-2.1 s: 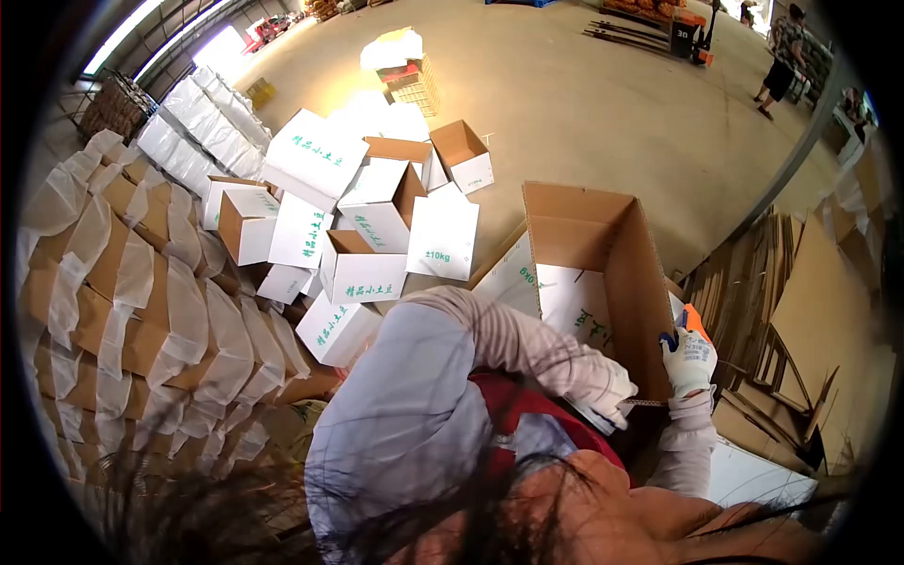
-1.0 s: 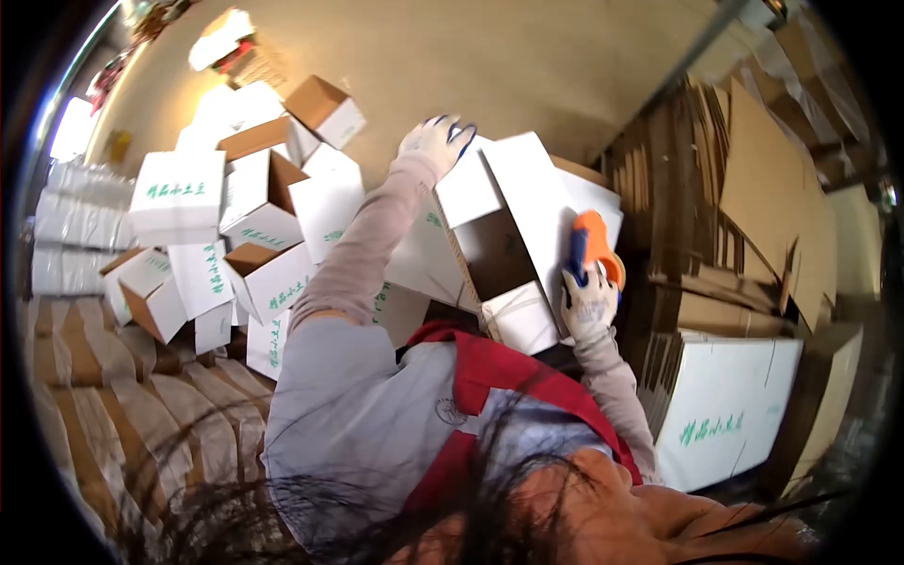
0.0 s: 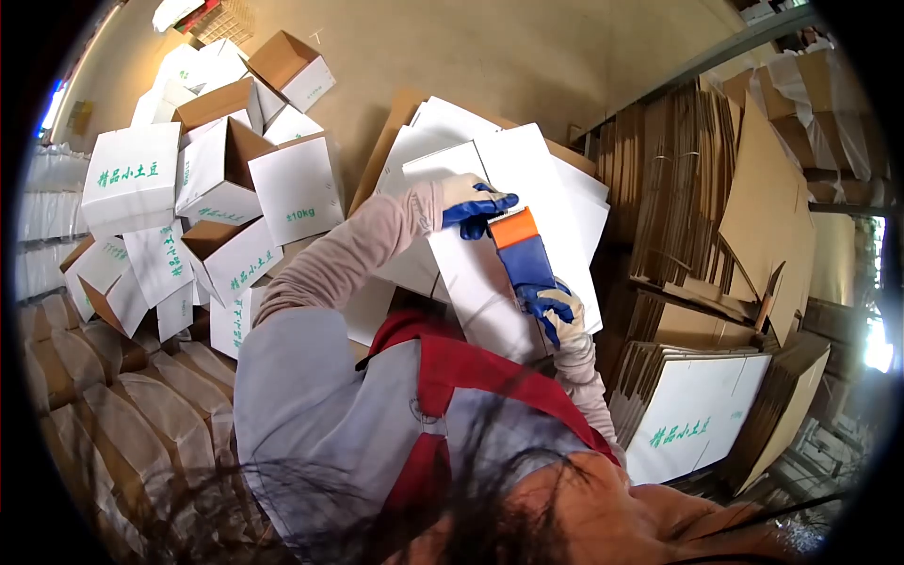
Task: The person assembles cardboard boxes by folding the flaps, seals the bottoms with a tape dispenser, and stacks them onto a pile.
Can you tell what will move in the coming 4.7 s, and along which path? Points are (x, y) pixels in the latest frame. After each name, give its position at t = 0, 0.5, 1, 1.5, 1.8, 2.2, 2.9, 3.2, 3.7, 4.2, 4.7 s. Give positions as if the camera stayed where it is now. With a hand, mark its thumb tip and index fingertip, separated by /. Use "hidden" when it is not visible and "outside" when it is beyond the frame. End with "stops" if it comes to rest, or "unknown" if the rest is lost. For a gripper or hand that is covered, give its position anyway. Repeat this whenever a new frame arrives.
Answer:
blue and orange tape dispenser: (525, 266) (516, 232) (568, 398) (563, 359) (525, 327) (456, 269) (619, 361) (726, 298) (620, 184) (636, 271) (640, 264)
white cardboard box with green print: (501, 240) (502, 242) (500, 252) (517, 249) (433, 221) (134, 217) (243, 303) stops
white cardboard box with green print: hidden hidden hidden hidden hidden (464, 213) (513, 238) (566, 305) (580, 297) (556, 323) (546, 301)
left hand: (513, 204)/(502, 220) (453, 140)/(445, 136) (528, 139)/(506, 124) (530, 146)/(501, 139) (312, 149)/(304, 155) (210, 175)/(185, 169) (518, 192)/(529, 169) (520, 264)/(531, 256) (506, 290)/(516, 269) (565, 393)/(571, 345) (525, 287)/(529, 245)
right hand: (540, 312)/(532, 299) (534, 270)/(522, 241) (571, 429)/(572, 413) (550, 352)/(552, 351) (528, 284)/(531, 275) (465, 284)/(456, 270) (621, 382)/(630, 366) (721, 333)/(726, 307) (597, 203)/(609, 194) (608, 293)/(618, 284) (607, 285)/(616, 277)

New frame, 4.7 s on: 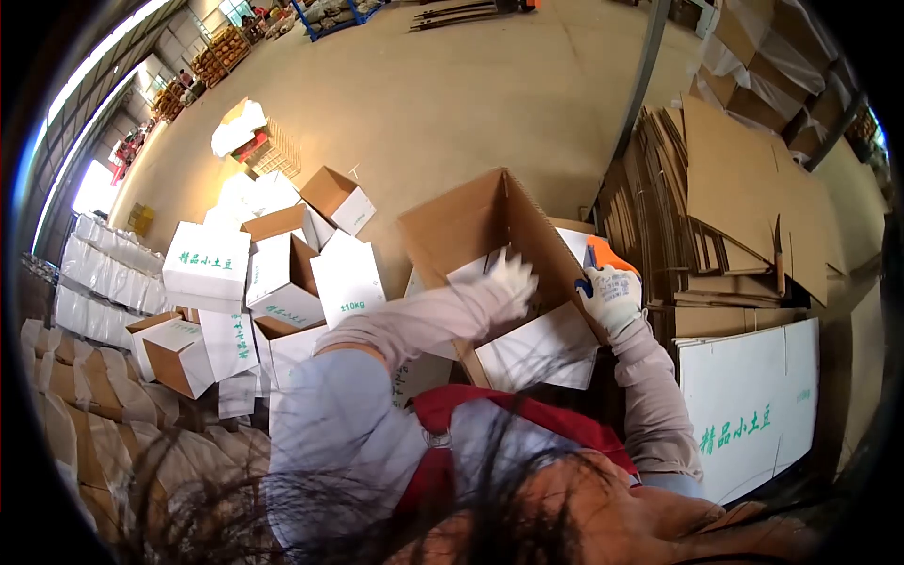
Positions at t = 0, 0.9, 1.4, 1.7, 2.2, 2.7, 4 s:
blue and orange tape dispenser: (605, 260) (534, 270) (509, 284) (509, 283) (499, 253) (589, 436) (522, 383)
white cardboard box with green print: (501, 282) (515, 300) (517, 305) (517, 304) (523, 308) (514, 324) (268, 394)
left hand: (518, 311)/(516, 279) (501, 201)/(487, 205) (495, 258)/(486, 261) (486, 244)/(492, 254) (458, 221)/(447, 213) (507, 208)/(494, 207) (494, 254)/(491, 225)
right hand: (581, 286)/(592, 280) (536, 310)/(534, 291) (521, 317)/(518, 307) (522, 315)/(521, 307) (511, 275)/(502, 257) (598, 465)/(596, 449) (532, 397)/(526, 386)

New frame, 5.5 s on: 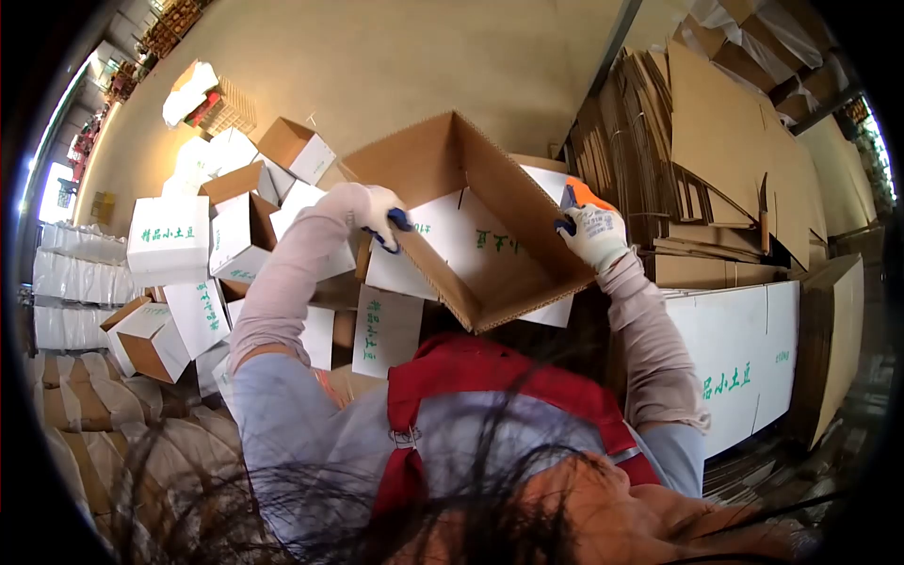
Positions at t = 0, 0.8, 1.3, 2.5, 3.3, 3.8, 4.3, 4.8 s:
blue and orange tape dispenser: (583, 199) (586, 188) (537, 220) (479, 218) (471, 199) (550, 325) (507, 295) (459, 262)
white cardboard box with green print: (466, 226) (475, 215) (477, 238) (495, 251) (490, 257) (486, 252) (444, 241) (205, 315)
left hand: (396, 252)/(409, 228) (491, 228)/(486, 203) (419, 164)/(414, 147) (452, 179)/(459, 187) (470, 140)/(454, 133) (473, 137)/(451, 132) (309, 179)/(300, 191) (410, 181)/(402, 165)
right hand: (560, 224)/(574, 217) (557, 211)/(568, 206) (513, 260)/(512, 242) (500, 257)/(492, 248) (493, 231)/(484, 219) (560, 334)/(555, 321) (517, 280)/(512, 269) (473, 276)/(463, 262)

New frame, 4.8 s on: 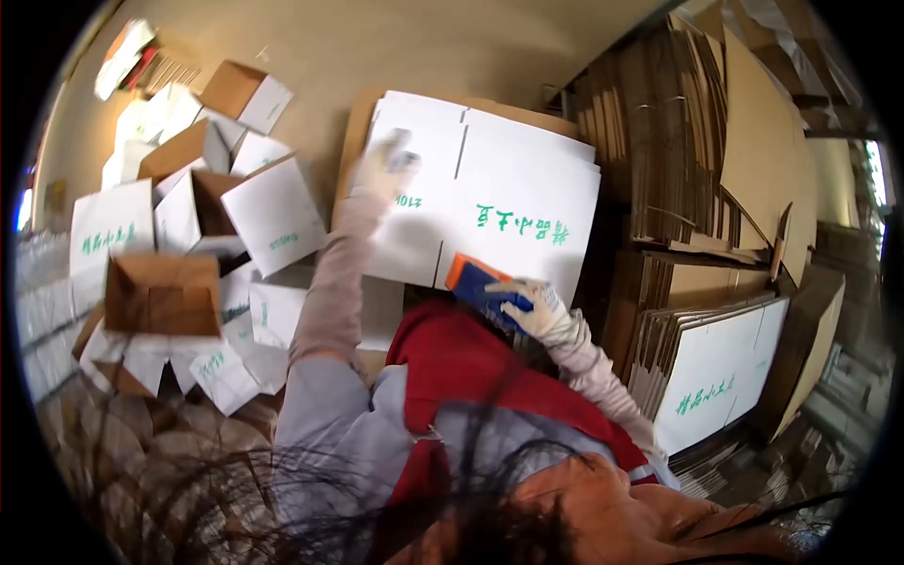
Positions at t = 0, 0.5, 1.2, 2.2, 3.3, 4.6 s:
blue and orange tape dispenser: (483, 290) (579, 331) (582, 189) (620, 216) (562, 231) (492, 221)
white cardboard box with green print: (480, 205) (481, 212) (516, 283) (493, 247) (475, 229) (475, 218)
left hand: (407, 165)/(395, 140) (483, 164)/(483, 139) (490, 264)/(495, 250) (538, 349)/(526, 323) (467, 103)/(449, 87) (454, 174)/(453, 165)
right hand: (501, 309)/(489, 292) (588, 354)/(591, 334) (565, 212)/(581, 194) (593, 246)/(599, 235) (545, 279)/(538, 262) (518, 273)/(508, 254)

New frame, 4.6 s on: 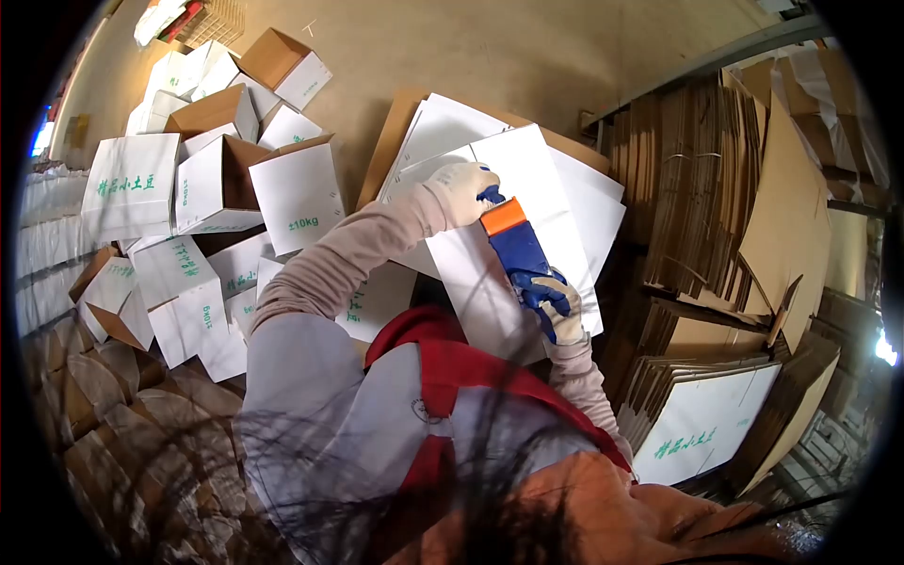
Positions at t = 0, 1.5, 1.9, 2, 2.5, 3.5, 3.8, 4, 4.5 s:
blue and orange tape dispenser: (518, 251) hidden (348, 328) (346, 322) (530, 341) (704, 355) (650, 270) (575, 204) (624, 286)
white cardboard box with green print: (501, 243) (518, 240) (224, 189) (115, 229) stops
white cardboard box with green print: hidden hidden (470, 247) (470, 247) (503, 229) (478, 261) (523, 275) (516, 242) (508, 252)
left hand: (491, 200)/(491, 190) (528, 156)/(498, 148) (93, 349)/(80, 361) (68, 388)/(53, 386) (534, 173)/(536, 138) (514, 258)/(524, 234) (507, 286)/(512, 279) (545, 334)/(543, 330) (483, 344)/(504, 305)
right hand: (534, 305)/(528, 286) (549, 344)/(552, 339) (404, 345)/(388, 334) (395, 338)/(371, 325) (539, 358)/(538, 345) (685, 394)/(698, 373) (637, 293)/(647, 273) (533, 231)/(556, 216) (599, 310)/(611, 293)

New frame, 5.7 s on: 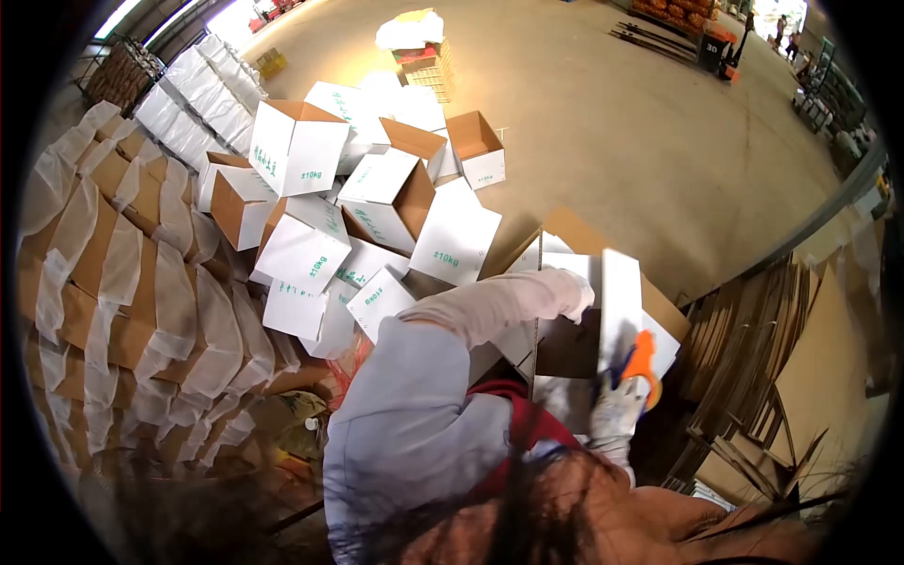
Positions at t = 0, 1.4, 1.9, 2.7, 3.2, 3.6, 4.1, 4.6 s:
blue and orange tape dispenser: (638, 370) (592, 365) (600, 332) (600, 337) (596, 334) stops
left hand: (575, 321)/(577, 306) (600, 320)/(592, 322) (593, 234)/(591, 228) (593, 265)/(589, 258) (585, 260)/(589, 252) (588, 253)/(596, 248) (584, 251)/(590, 247) (570, 247)/(569, 240)
right hand: (605, 395)/(615, 376) (584, 405)/(585, 391) (601, 363)/(602, 347) (598, 369)/(600, 351) (596, 362)/(597, 345) stops

